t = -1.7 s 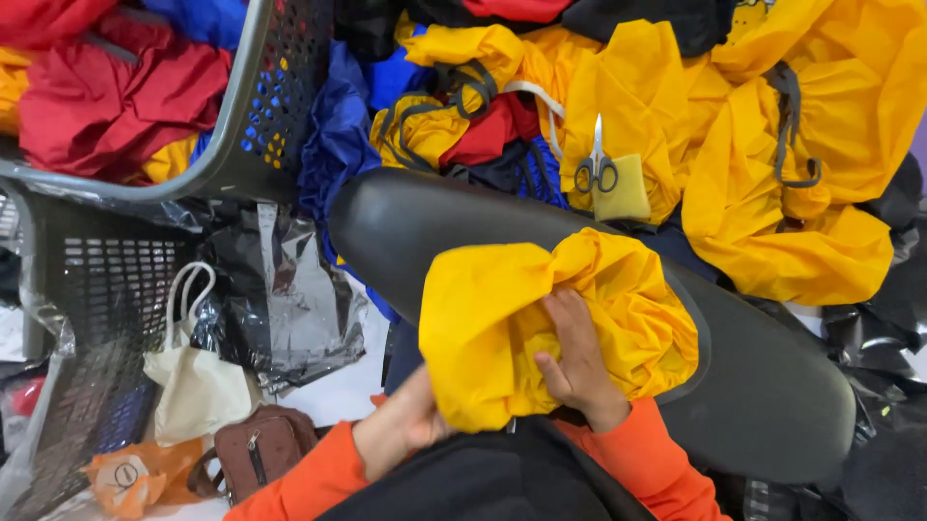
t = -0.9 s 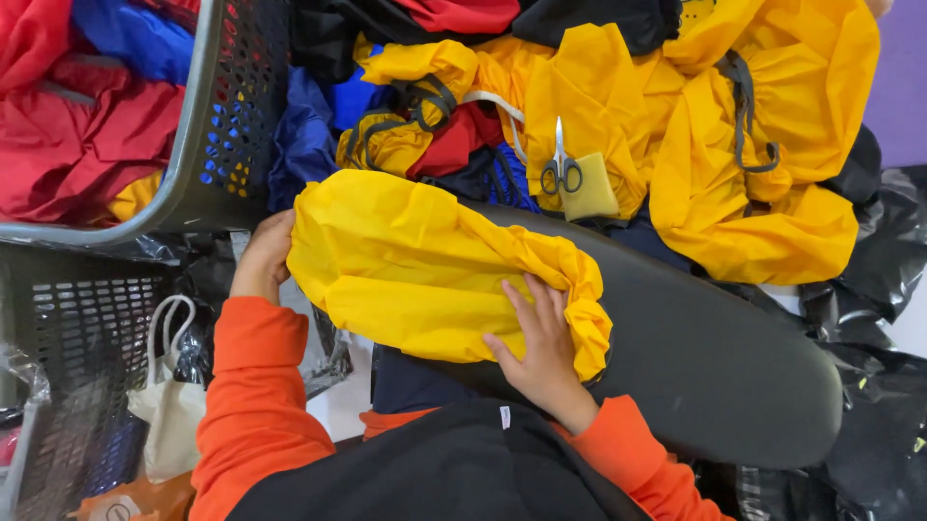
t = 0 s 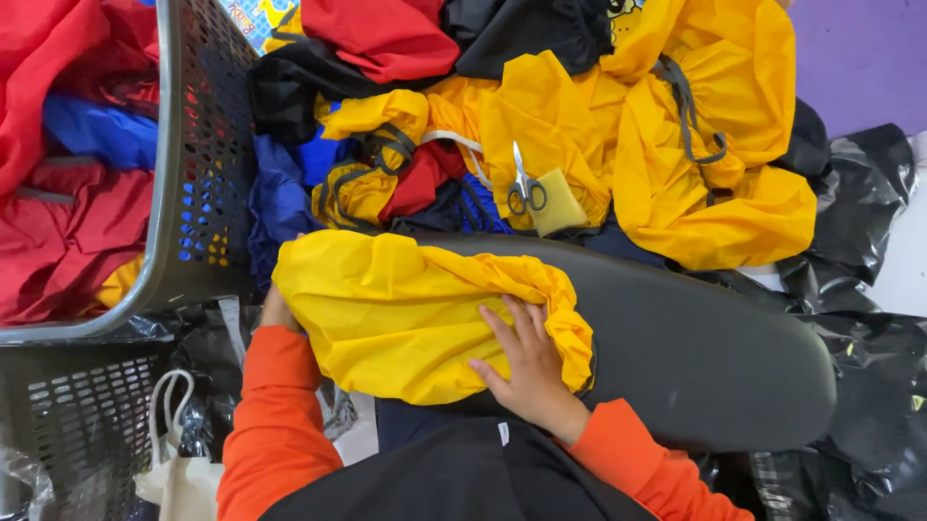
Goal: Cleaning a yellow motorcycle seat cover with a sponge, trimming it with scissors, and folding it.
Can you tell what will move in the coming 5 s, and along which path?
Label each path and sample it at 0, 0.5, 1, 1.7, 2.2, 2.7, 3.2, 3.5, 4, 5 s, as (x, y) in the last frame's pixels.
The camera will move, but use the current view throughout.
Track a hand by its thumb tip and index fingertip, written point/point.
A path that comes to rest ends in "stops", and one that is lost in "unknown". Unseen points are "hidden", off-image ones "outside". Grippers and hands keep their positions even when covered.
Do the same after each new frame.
yellow motorcycle seat cover: (432, 316) (436, 309) (435, 315) (459, 323) (515, 338) (534, 346) (530, 338) (503, 335) (491, 326) (481, 324)
black motorcycle seat: (601, 340) (601, 340) (601, 340) (601, 340) (601, 340) (590, 362) (577, 358) (547, 359) (533, 354) (519, 349)
left hand: (273, 232)/(285, 231) (242, 214)/(260, 212) (454, 340)/(454, 312) (510, 371)/(548, 319) (538, 350)/(540, 308) (552, 362)/(558, 316) (565, 361)/(574, 319) (571, 362)/(578, 317) (603, 329)/(616, 297) (600, 336)/(612, 311)
right hand: (474, 362)/(480, 309) (474, 363)/(476, 313) (564, 351)/(565, 337) (667, 331)/(627, 333) (755, 369)/(749, 368) (831, 377)/(891, 374) (858, 357)/(844, 384) (839, 332)/(817, 348) (814, 321)/(792, 328) (785, 324)/(765, 327)

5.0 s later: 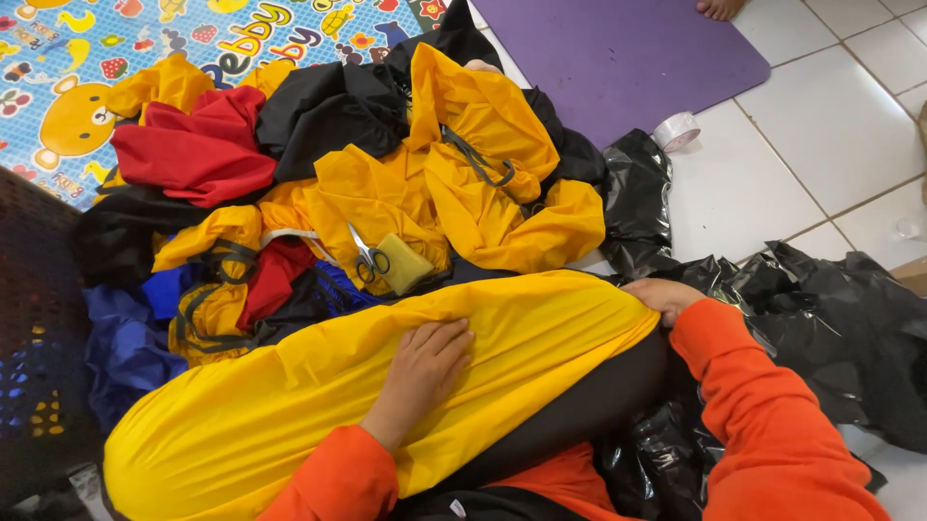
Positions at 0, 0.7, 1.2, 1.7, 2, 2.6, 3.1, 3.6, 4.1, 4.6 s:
yellow motorcycle seat cover: (380, 398) (393, 383) (389, 375) (393, 380) (401, 383) (394, 377) (387, 375) (383, 371) (387, 371) (393, 373)
black motorcycle seat: (413, 402) (421, 392) (415, 383) (414, 386) (420, 390) (409, 385) hidden hidden hidden hidden
left hand: (470, 357)/(471, 331) (522, 476)/(528, 409) (561, 451)/(552, 365) (604, 380)/(595, 350) (603, 372)/(599, 359) (613, 414)/(617, 381) (609, 409)/(613, 399) (577, 434)/(575, 429) (566, 446)/(562, 436) (536, 448)/(545, 438)
right hand: (626, 302)/(616, 310) (647, 319)/(641, 327) (636, 313)/(625, 313) (642, 319)/(629, 307) (662, 305)/(654, 311) (667, 389)/(638, 366) (636, 409)/(618, 393) (633, 423)/(637, 423) (628, 419)/(629, 418) (632, 433)/(618, 396)

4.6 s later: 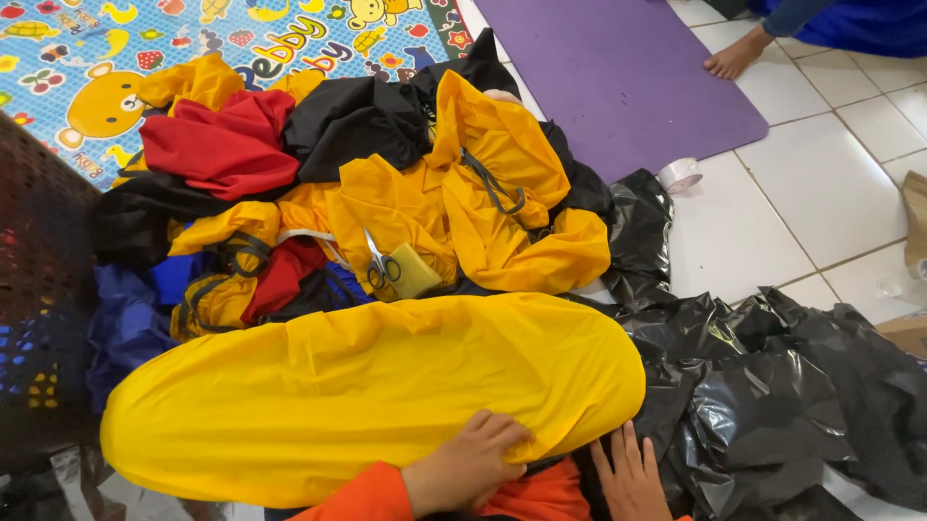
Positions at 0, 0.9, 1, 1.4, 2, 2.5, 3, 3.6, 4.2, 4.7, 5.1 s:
yellow motorcycle seat cover: (374, 395) (372, 390) (374, 387) (373, 388) (372, 394) (388, 396) (389, 397) (384, 399) (391, 414) stops
yellow sponge: (411, 271) (411, 271) (411, 271) (411, 271) (411, 271) (411, 271) (411, 271) (411, 271) (411, 271) (411, 271) (392, 278)
left hand: (512, 478)/(522, 469) (436, 497)/(457, 439) (425, 493)/(448, 437) (442, 449)/(449, 416) (455, 423)/(453, 418) (452, 405)/(458, 359) (444, 397)/(445, 355) (438, 387)/(438, 358) (399, 319)/(369, 328) (384, 319)/(359, 324) (415, 344)/(408, 332)
right hand: (608, 475)/(596, 436) (561, 484)/(551, 461) (561, 487)/(550, 461) (529, 470)/(530, 457) (543, 443)/(545, 431) (622, 470)/(620, 463) (559, 495)/(550, 481) (480, 487)/(482, 471) (499, 499)/(490, 485) (497, 463)/(490, 457) (407, 296)/(388, 248)

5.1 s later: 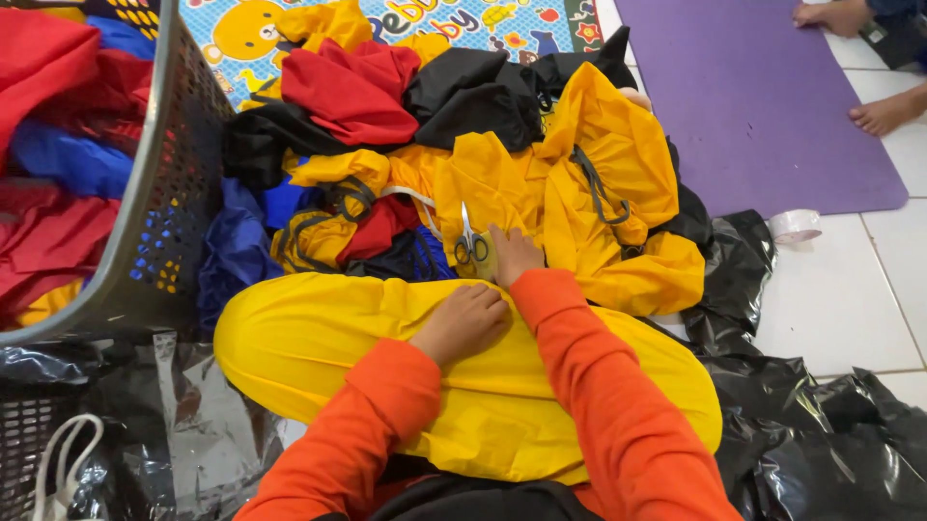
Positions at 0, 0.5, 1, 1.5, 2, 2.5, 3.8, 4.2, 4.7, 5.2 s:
yellow motorcycle seat cover: (466, 376) (469, 373) (458, 372) (455, 368) (448, 372) (451, 374) (435, 366) (442, 371) stops
yellow sponge: (492, 253) (529, 239) (529, 369) (512, 360) (689, 360) (525, 359) (701, 364) (480, 389) (609, 333) (515, 321)
left hand: (505, 322)/(502, 310) (503, 320)/(491, 299) (458, 328)/(454, 290) (480, 355)/(480, 303) (479, 357)/(479, 307) (483, 384)/(480, 336) (461, 366)/(460, 332) (437, 357)/(418, 312) (425, 353)/(419, 315) (350, 331)/(318, 288)
right hand: (497, 274)/(493, 224) (535, 253)/(538, 236) (530, 356)/(530, 337) (497, 370)/(522, 333) (682, 351)/(712, 343) (519, 354)/(536, 325) (686, 359)/(731, 347) (468, 386)/(484, 353) (596, 328)/(628, 306) (511, 322)/(529, 296)

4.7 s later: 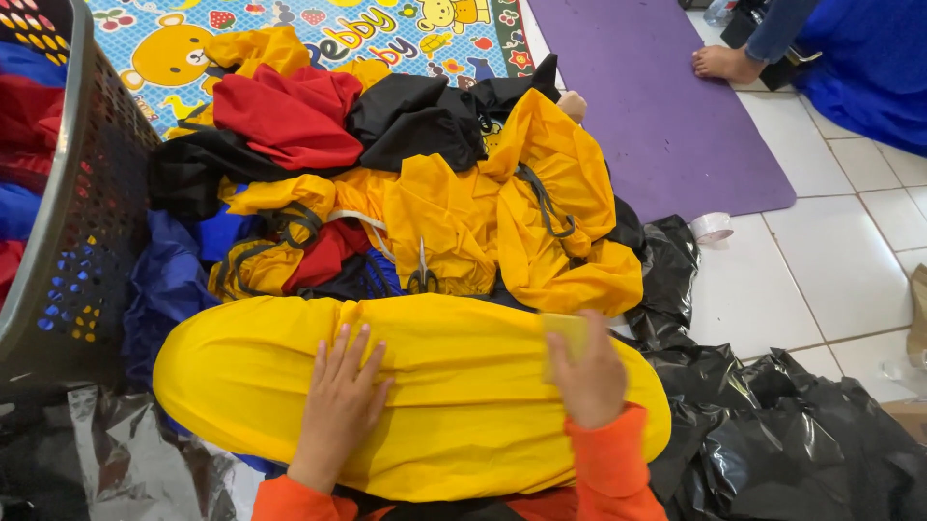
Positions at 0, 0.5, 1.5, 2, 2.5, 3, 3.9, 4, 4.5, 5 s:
yellow motorcycle seat cover: (411, 394) (411, 397) (423, 398) (436, 395) (416, 394) (420, 401) (437, 395) (436, 394) (418, 393) (414, 404)
yellow sponge: (566, 342) (476, 339) (389, 313) (426, 336) (382, 407) (641, 360) (509, 364) (456, 374) (605, 346) (626, 346)
left hand: (389, 381)/(381, 343) (307, 368)/(269, 325) (281, 362)/(245, 328) (270, 365)/(251, 334) (358, 375)/(362, 334) (401, 388)/(385, 341) (464, 409)/(458, 365) (460, 414)/(453, 369) (459, 407)/(452, 361) (455, 422)/(448, 382)
right hand: (554, 338)/(580, 314) (472, 341)/(487, 313) (381, 314)/(407, 278) (427, 324)/(431, 307) (372, 419)/(384, 374) (629, 360)/(662, 344) (494, 367)/(517, 339) (451, 380)/(463, 348) (591, 338)/(622, 322) (620, 347)/(643, 330)

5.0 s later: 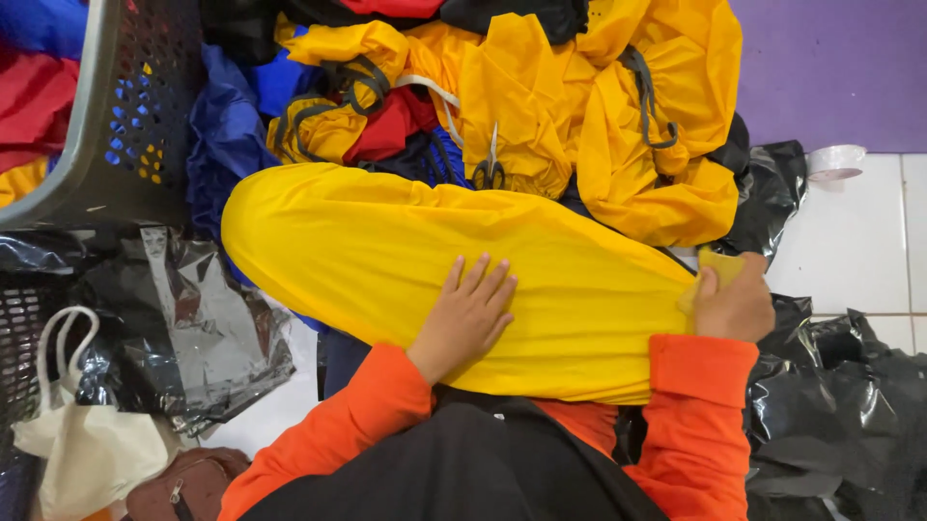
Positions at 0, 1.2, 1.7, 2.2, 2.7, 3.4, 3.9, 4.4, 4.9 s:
yellow motorcycle seat cover: (472, 289) (484, 276) (490, 272) (502, 279) (487, 283) (493, 293) stops
yellow sponge: (716, 275) (521, 181) (477, 198) (333, 201) (680, 266) (526, 294) (640, 296) (710, 307) (583, 351)
left hand: (511, 316)/(511, 275) (508, 332)/(510, 307) (416, 245)/(393, 205) (293, 183)/(281, 158) (324, 185)/(288, 167) (431, 253)/(408, 212) (490, 299)/(488, 247) (497, 298)/(487, 241) (499, 297)/(486, 246)
right hand: (707, 274)/(745, 262) (513, 174)/(535, 155) (464, 199)/(483, 169) (321, 202)/(338, 168) (687, 256)/(713, 253) (527, 286)/(545, 263) (623, 286)/(667, 271) (708, 300)/(746, 299) (571, 342)/(593, 321)

